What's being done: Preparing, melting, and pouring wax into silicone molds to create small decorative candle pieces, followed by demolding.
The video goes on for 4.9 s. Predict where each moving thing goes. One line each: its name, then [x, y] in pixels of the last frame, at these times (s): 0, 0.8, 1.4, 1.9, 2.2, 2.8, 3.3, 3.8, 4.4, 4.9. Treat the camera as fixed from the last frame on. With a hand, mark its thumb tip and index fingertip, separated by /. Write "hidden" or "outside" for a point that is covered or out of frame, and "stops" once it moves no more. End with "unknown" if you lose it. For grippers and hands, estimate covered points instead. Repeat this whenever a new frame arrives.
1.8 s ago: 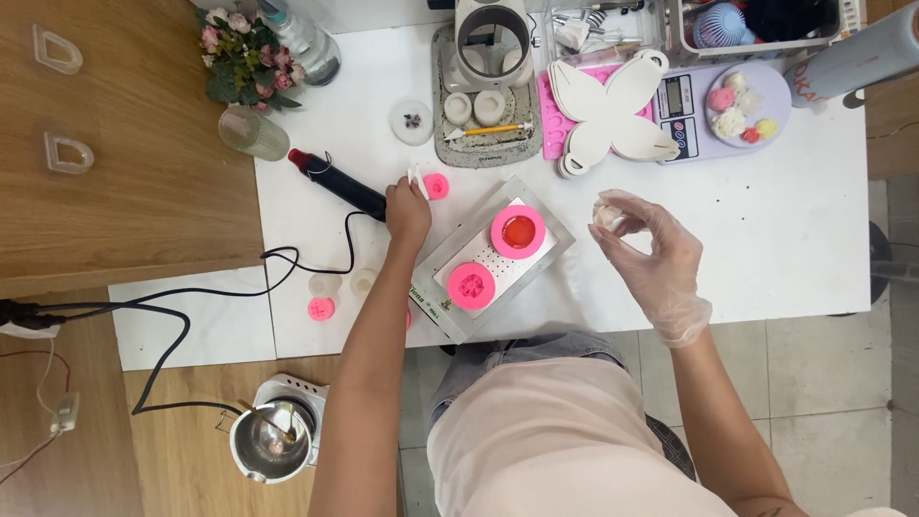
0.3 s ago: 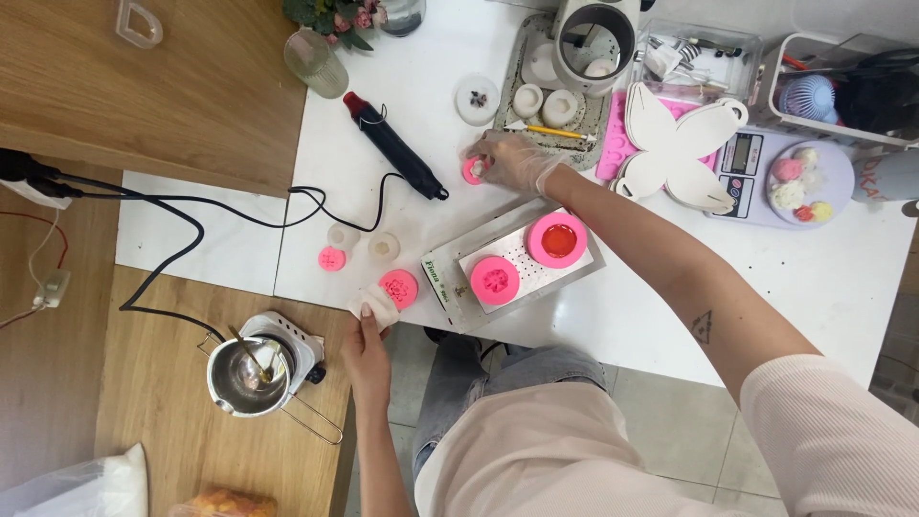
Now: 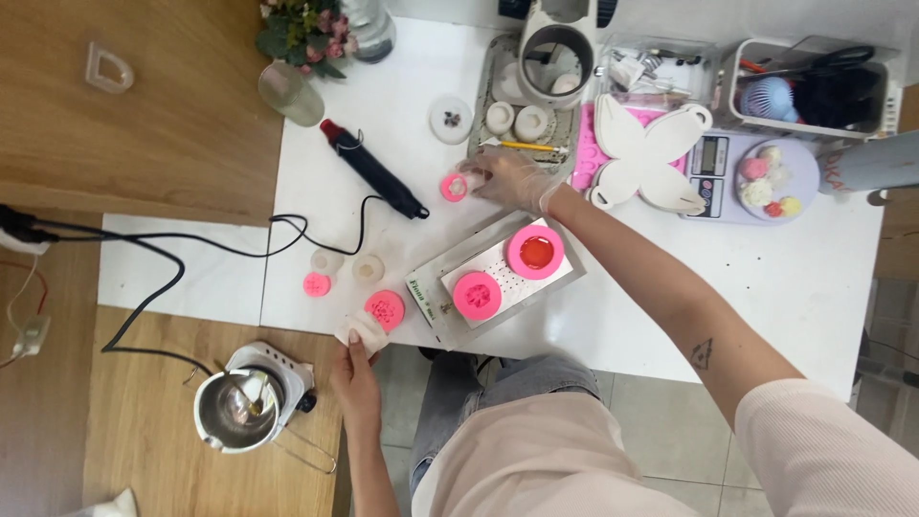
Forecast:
white paper tissue: [363, 332] [338, 337] [444, 317] [430, 353] [422, 353] [397, 348] [397, 338] [395, 336] [381, 318] [337, 355]
round translucent silicone mold: [566, 85] [560, 75] [591, 297] [427, 376] [397, 385] [391, 376] [396, 367] [395, 368] [394, 348] [347, 408]
pale pink wax flower: hidden hidden hidden [451, 355] [429, 360] [415, 353] hidden hidden [420, 342] [388, 394]
left hand: [354, 336]/[361, 322] [320, 336]/[343, 311] [412, 317]/[431, 303] [404, 353]/[430, 338] [396, 356]/[420, 338] [400, 362]/[413, 337] [411, 354]/[403, 331] [395, 345]/[408, 331] [376, 328]/[409, 312] [348, 367]/[375, 345]
right hand: [477, 193]/[465, 167] [568, 70]/[581, 68] [621, 291]/[565, 251] [447, 382]/[446, 327] [425, 385]/[419, 329] [415, 386]/[401, 325] [417, 341]/[428, 312] [423, 335]/[425, 319] [437, 322]/[431, 314] [422, 388]/[408, 338]

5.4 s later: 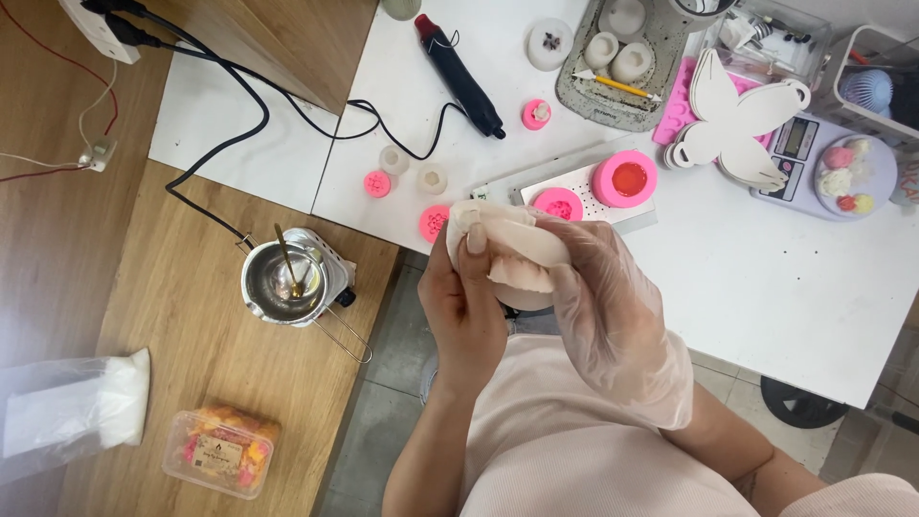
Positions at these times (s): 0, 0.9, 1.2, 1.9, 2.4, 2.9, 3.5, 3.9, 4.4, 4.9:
white paper tissue: [462, 224] [486, 229] [498, 222] [505, 225] [510, 226] [520, 235] [520, 232] [518, 236] [490, 230] [469, 229]
round translucent silicone mold: [523, 254] [550, 261] [551, 254] [548, 295] [553, 280] [559, 275] [556, 254] [557, 248] [530, 233] [506, 236]
pale pink wax flower: [520, 274] [532, 301] [529, 285] [553, 282] [555, 262] [567, 242] [564, 220] [562, 218] [589, 192] [574, 241]
left hand: [469, 239]/[496, 234] [492, 240]/[523, 231] [498, 235]/[527, 221] [500, 248]/[531, 242] [514, 245]/[541, 240] [524, 257]/[536, 231] [537, 244]/[531, 226] [540, 246]/[524, 211] [510, 236]/[505, 203] [489, 231]/[489, 202]
right hand: [557, 264]/[546, 219] [573, 294]/[620, 245] [576, 276]/[610, 245] [586, 312]/[538, 254] [576, 283]/[543, 229] [584, 273]/[546, 210] [576, 260]/[563, 195] [563, 270]/[561, 193] [584, 221]/[581, 174] [564, 270]/[588, 215]

